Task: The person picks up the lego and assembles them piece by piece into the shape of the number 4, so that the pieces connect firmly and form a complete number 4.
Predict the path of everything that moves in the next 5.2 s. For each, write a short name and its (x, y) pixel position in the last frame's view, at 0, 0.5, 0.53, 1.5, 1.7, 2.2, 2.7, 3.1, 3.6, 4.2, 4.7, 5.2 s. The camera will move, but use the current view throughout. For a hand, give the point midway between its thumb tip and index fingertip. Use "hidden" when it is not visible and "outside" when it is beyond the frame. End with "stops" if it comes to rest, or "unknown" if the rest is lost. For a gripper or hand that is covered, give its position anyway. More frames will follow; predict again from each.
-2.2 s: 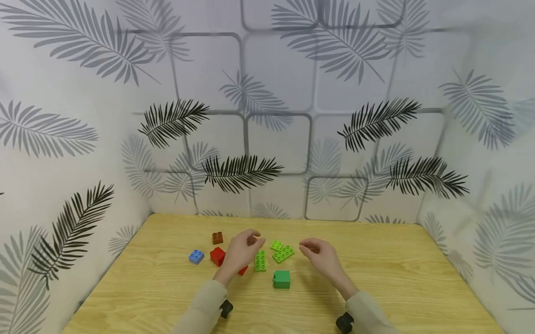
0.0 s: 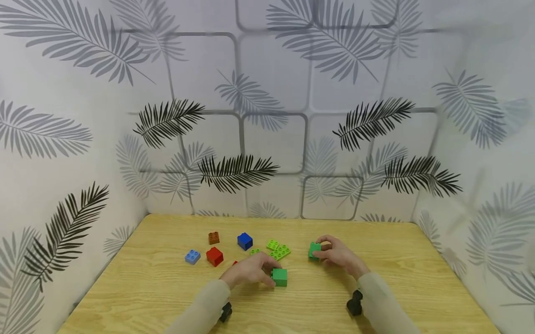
green square brick: (279, 277) (280, 267) (280, 266) (281, 249) (283, 248) (291, 249) (297, 252) stops
green square brick: (315, 251) (311, 256) (311, 257) (302, 260) (300, 261) (298, 264) stops
left hand: (280, 269) (280, 257) (280, 256) (283, 240) (284, 240) (293, 239) (299, 244) (299, 246) (300, 249) (297, 249) (284, 245) (281, 250)
right hand: (312, 242) (307, 247) (307, 248) (300, 250) (299, 251) (297, 254) (296, 256) (296, 256) (296, 252) (298, 242) stops

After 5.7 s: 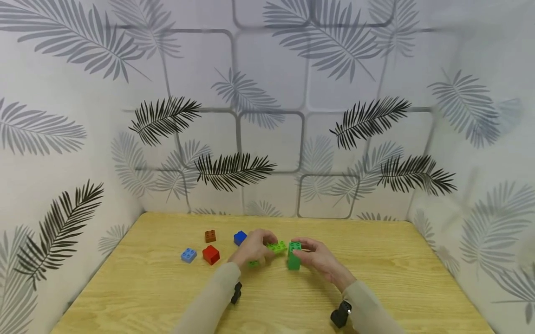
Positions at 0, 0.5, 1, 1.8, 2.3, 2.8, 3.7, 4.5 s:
long lime green plate: (278, 248) (280, 236) (288, 241) (288, 244) stops
left hand: (277, 243) (280, 231) (288, 234) (293, 235) (294, 237) (293, 236) (279, 239) (267, 237)

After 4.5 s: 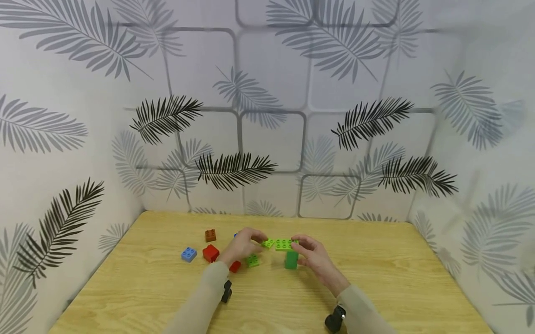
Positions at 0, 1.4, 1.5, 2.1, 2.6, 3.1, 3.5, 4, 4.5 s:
long lime green plate: (252, 261) (254, 258) (254, 258) (262, 242) (270, 235) (277, 239) (279, 239) stops
left hand: (268, 237) (259, 253) (260, 253) (265, 237) (277, 229) (281, 234) stops

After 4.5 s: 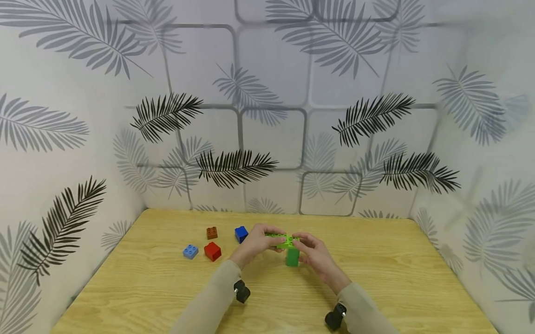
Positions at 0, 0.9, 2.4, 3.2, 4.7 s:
flat red square plate: (235, 264) (235, 264) (235, 264) (236, 264) (264, 245)
left hand: (286, 231) (278, 229) (250, 246) (245, 258) (270, 236)

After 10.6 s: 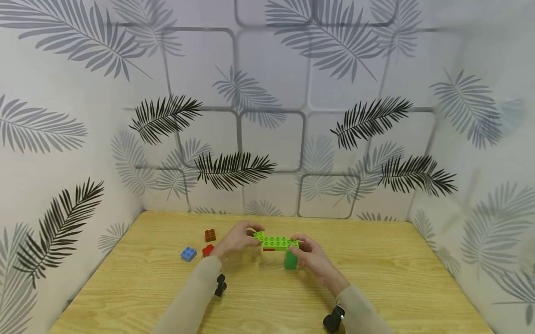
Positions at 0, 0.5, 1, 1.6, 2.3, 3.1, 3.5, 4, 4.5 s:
small lime green square plate: (259, 237) (262, 227) (275, 228) (285, 233) (292, 242) stops
left hand: (265, 231) (268, 222) (279, 223) (288, 228) (295, 236) (294, 236) (294, 236) (293, 236) (290, 234)

